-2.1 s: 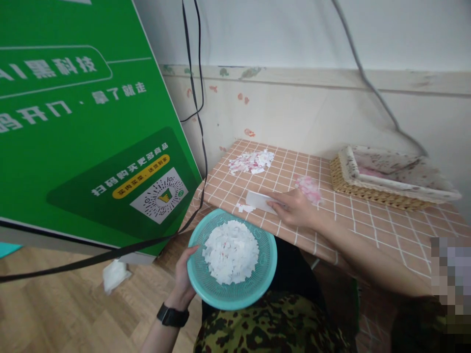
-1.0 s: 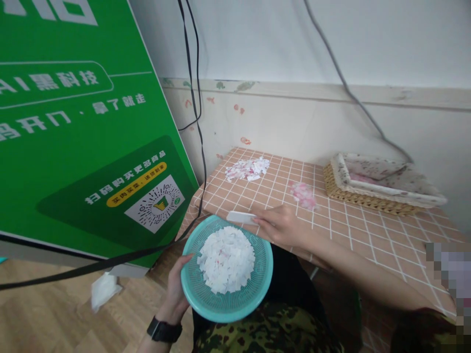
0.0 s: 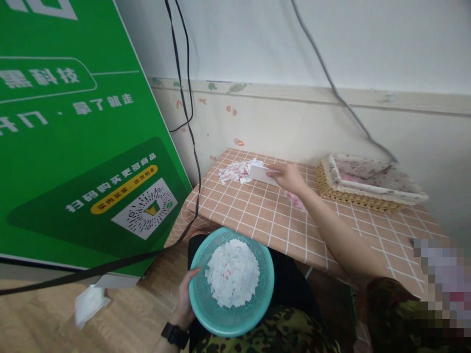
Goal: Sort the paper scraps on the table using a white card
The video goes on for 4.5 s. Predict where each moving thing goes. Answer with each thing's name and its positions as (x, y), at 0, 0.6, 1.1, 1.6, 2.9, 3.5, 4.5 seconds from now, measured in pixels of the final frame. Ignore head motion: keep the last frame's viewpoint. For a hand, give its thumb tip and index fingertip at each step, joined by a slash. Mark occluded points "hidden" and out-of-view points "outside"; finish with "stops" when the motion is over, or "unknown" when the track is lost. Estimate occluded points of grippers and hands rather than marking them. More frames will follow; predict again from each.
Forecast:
teal plastic colander: (232, 281) (231, 281) (232, 280) (232, 281) (232, 282) (231, 279) (226, 271)
white card: (262, 175) (260, 177) (254, 177) (248, 175) (254, 179) (251, 191) (234, 221)
small clump of white paper scraps: hidden (243, 186) (241, 188) (241, 188) (241, 188) (237, 198) (227, 235)
left hand: (203, 270)/(207, 271) (203, 271)/(207, 272) (203, 271)/(207, 271) (202, 271)/(206, 271) (202, 271)/(206, 272) (199, 265)/(205, 265) (194, 251)/(199, 249)
right hand: (269, 173)/(264, 169) (268, 175)/(263, 170) (261, 175)/(257, 171) (255, 173)/(250, 169) (261, 176)/(255, 173) (259, 194)/(253, 187) (251, 223)/(240, 215)

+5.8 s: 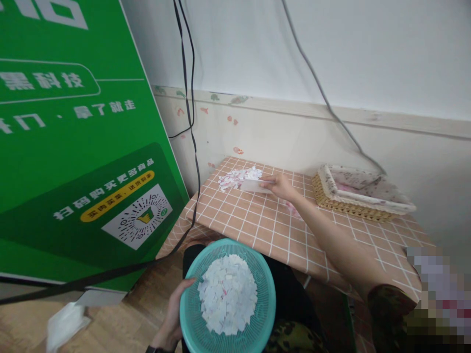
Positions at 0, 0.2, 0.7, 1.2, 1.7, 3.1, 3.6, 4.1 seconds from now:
teal plastic colander: (228, 299) (228, 299) (228, 300) (228, 300) (228, 300) (232, 298) (252, 293) (262, 290)
white card: (254, 186) (254, 185) (253, 187) (253, 192) (245, 201) (253, 187) (248, 186) (243, 191)
left hand: (197, 280)/(201, 283) (197, 282)/(201, 285) (197, 283)/(201, 285) (198, 281)/(202, 283) (197, 282)/(203, 283) (200, 282)/(205, 284) (220, 270)/(229, 272) (229, 264)/(238, 267)
right hand: (261, 185)/(258, 181) (261, 184)/(258, 180) (261, 186)/(257, 183) (260, 192)/(255, 187) (255, 216)/(245, 205) (260, 187)/(256, 183) (258, 189)/(252, 185) (253, 198)/(247, 193)

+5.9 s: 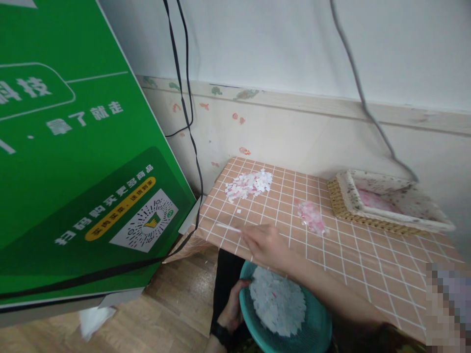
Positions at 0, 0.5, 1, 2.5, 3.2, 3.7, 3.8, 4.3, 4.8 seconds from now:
white card: (229, 227) (264, 199) (264, 193) (265, 198) (266, 194) (264, 202) (262, 202) (256, 195) (253, 194)
right hand: (247, 238)/(235, 230) (275, 203)/(268, 197) (275, 199)/(269, 193) (276, 197)/(270, 193) (277, 195)/(270, 191) (275, 200)/(267, 199) (274, 201)/(266, 199) (268, 196)/(262, 193) (264, 196)/(256, 193)

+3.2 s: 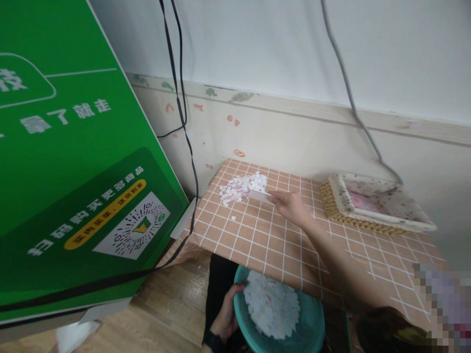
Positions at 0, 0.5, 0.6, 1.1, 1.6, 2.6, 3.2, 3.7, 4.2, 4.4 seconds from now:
white card: (261, 197) (259, 205) (257, 205) (251, 198) (248, 197) (257, 203) (249, 205) (259, 219) (248, 228) (215, 263)
right hand: (272, 198)/(265, 194) (270, 203)/(262, 202) (269, 205)/(261, 203) (263, 199)/(257, 196) (259, 199)/(251, 196) (267, 202)/(259, 200) (262, 208)/(254, 206) (272, 224)/(265, 221) (261, 241)/(252, 232) (238, 264)/(225, 256)

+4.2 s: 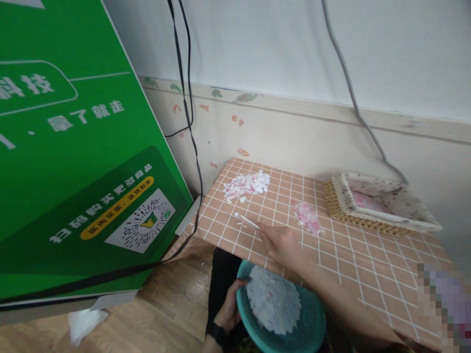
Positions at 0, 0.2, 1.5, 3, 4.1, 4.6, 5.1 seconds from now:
teal plastic colander: (280, 310) (278, 315) (278, 308) (242, 299) (231, 301) (229, 302) (228, 303)
white card: (250, 223) (218, 253) (232, 224) (234, 197) (236, 197) (241, 204) (243, 205)
left hand: (247, 280)/(256, 281) (247, 279)/(255, 280) (246, 279)/(255, 278) (211, 288)/(215, 289) (198, 291)/(203, 290) (195, 292)/(201, 290) (194, 291)/(197, 292)
right hand: (262, 235)/(254, 226) (240, 256)/(228, 247) (246, 235)/(237, 225) (245, 196)/(244, 199) (246, 195)/(247, 199) (250, 200)/(243, 200) (253, 205)/(247, 203)

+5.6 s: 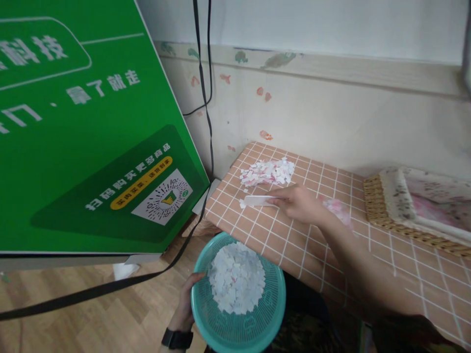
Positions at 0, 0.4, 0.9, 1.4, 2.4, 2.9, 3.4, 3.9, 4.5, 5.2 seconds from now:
teal plastic colander: (238, 291) (251, 290) (246, 282) (238, 281) (240, 283) (240, 283) (241, 284) (241, 284) (241, 284) (248, 293)
white card: (261, 201) (264, 194) (265, 188) (262, 186) (261, 198) (265, 194) (269, 193) (267, 192) (264, 193) (265, 197)
left hand: (207, 273)/(209, 274) (218, 270)/(221, 271) (214, 264)/(216, 268) (207, 263)/(211, 266) (208, 266)/(210, 271) (208, 266)/(212, 270) (209, 267)/(211, 270) (209, 267)/(212, 271) (209, 267)/(213, 270) (216, 270)/(220, 271)
right hand: (273, 199)/(270, 204) (275, 194)/(267, 192) (278, 189)/(270, 188) (273, 188)/(266, 183) (277, 199)/(265, 197) (278, 195)/(270, 197) (283, 193)/(277, 196) (280, 193)/(272, 194) (277, 195)/(270, 195) (278, 201)/(273, 202)

